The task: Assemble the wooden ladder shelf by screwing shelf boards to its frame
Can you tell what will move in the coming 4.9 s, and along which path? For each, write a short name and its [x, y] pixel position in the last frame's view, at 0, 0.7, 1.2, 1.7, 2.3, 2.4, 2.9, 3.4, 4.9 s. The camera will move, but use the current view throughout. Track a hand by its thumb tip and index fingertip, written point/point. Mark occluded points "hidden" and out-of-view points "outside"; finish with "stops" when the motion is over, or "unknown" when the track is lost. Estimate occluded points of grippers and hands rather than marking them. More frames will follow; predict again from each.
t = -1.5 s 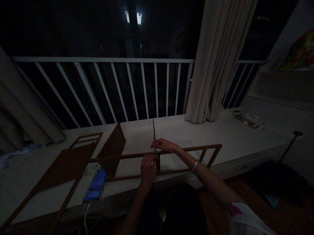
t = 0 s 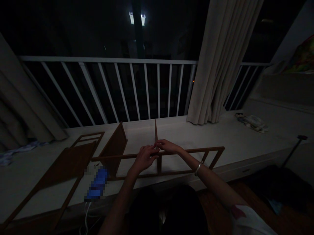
wooden ladder shelf frame with attached boards: [160, 158] [162, 156] stops
small metal hex key: [156, 147] [163, 138] [168, 137] [171, 134] [170, 152] [170, 154] [169, 157] [168, 157] [166, 159]
left hand: [158, 157]/[160, 151] [161, 156]/[163, 152] [166, 156]/[169, 152] [167, 157]/[167, 152] [167, 156]/[169, 151] stops
right hand: [157, 145]/[155, 148] [164, 140]/[161, 139] [168, 141]/[167, 139] [171, 135]/[169, 133] [174, 153]/[172, 151] [173, 156]/[172, 155] [171, 158]/[170, 157] [170, 158]/[170, 157] [169, 160]/[168, 159]

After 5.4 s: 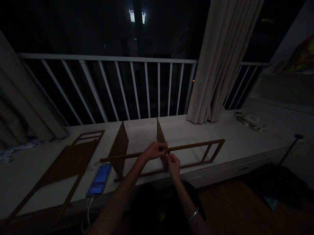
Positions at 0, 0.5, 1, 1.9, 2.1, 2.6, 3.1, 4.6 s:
small metal hex key: [167, 155] [165, 158] [165, 154] [168, 150] [171, 148] [174, 150] [172, 150] [165, 155]
left hand: [166, 151]/[169, 148] [166, 150]/[168, 148] [165, 150]/[168, 142] stops
right hand: [168, 156]/[166, 158] [169, 155]/[167, 156] [170, 153]/[170, 153] [170, 154]/[169, 152] [171, 154]/[170, 153] [173, 154]/[175, 152] [172, 156]/[171, 151] [167, 156]/[167, 152]

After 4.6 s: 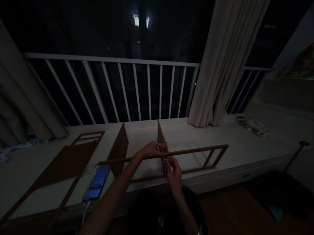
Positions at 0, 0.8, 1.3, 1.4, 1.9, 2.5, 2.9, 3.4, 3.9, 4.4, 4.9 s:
small metal hex key: [166, 160] [174, 153] [175, 153] [175, 153] [174, 155] [165, 161] [163, 160] [167, 160] [167, 162] [173, 159] [171, 158]
right hand: [168, 162]/[168, 157] [174, 155]/[178, 151] [174, 158]/[174, 154] [174, 160]/[172, 155] [174, 162]/[173, 155] [170, 159]/[164, 164] [167, 160]/[163, 164] [168, 158]/[170, 162] [177, 156]/[169, 160] [175, 160]/[176, 160] [173, 162]/[173, 160]

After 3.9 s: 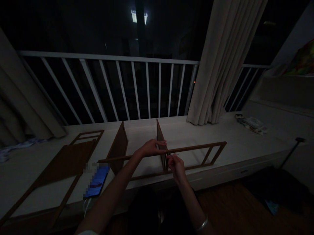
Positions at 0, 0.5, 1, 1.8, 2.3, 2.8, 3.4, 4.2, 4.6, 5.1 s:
small metal hex key: [166, 159] [172, 156] [171, 155] [163, 157] [165, 156] [171, 151] [167, 160] [172, 157] [164, 158] [165, 160]
right hand: [176, 153]/[168, 157] [174, 157]/[175, 157] [172, 159]/[172, 157] [168, 155]/[166, 160] [167, 157]/[168, 161] [170, 153]/[169, 157] [172, 156]/[167, 159] [173, 159]/[172, 157] [169, 157]/[170, 157] [166, 158]/[167, 156]

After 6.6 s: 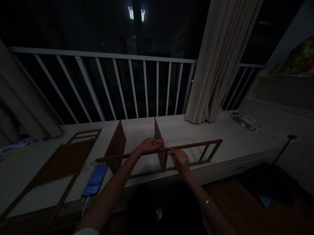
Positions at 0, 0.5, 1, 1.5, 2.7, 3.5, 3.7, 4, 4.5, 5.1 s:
small metal hex key: [169, 153] [165, 157] [160, 153] [162, 154] [170, 154] [170, 153] [168, 153] [165, 152] [163, 154] [163, 156]
right hand: [170, 155]/[169, 150] [167, 156]/[165, 160] [165, 151]/[158, 155] [165, 154]/[166, 154] [172, 153]/[174, 152] [170, 156]/[171, 151] [169, 155]/[169, 155] [166, 154]/[163, 158] [167, 152]/[161, 157] [166, 151]/[164, 156]

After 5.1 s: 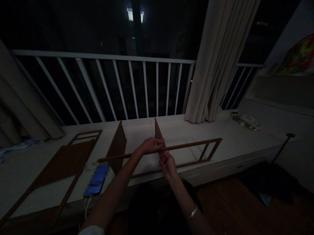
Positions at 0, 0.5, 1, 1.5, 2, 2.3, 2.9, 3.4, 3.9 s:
small metal hex key: [164, 155] [164, 160] [164, 154] [164, 156] [166, 159] [165, 159] [165, 158] [168, 161] [168, 160]
right hand: [167, 150]/[165, 155] [166, 152]/[164, 154] [166, 151]/[165, 153] [167, 159]/[165, 161] [173, 155]/[168, 157] [170, 157]/[165, 157] [170, 157]/[165, 156] [169, 159]/[168, 161] [169, 156]/[168, 160]

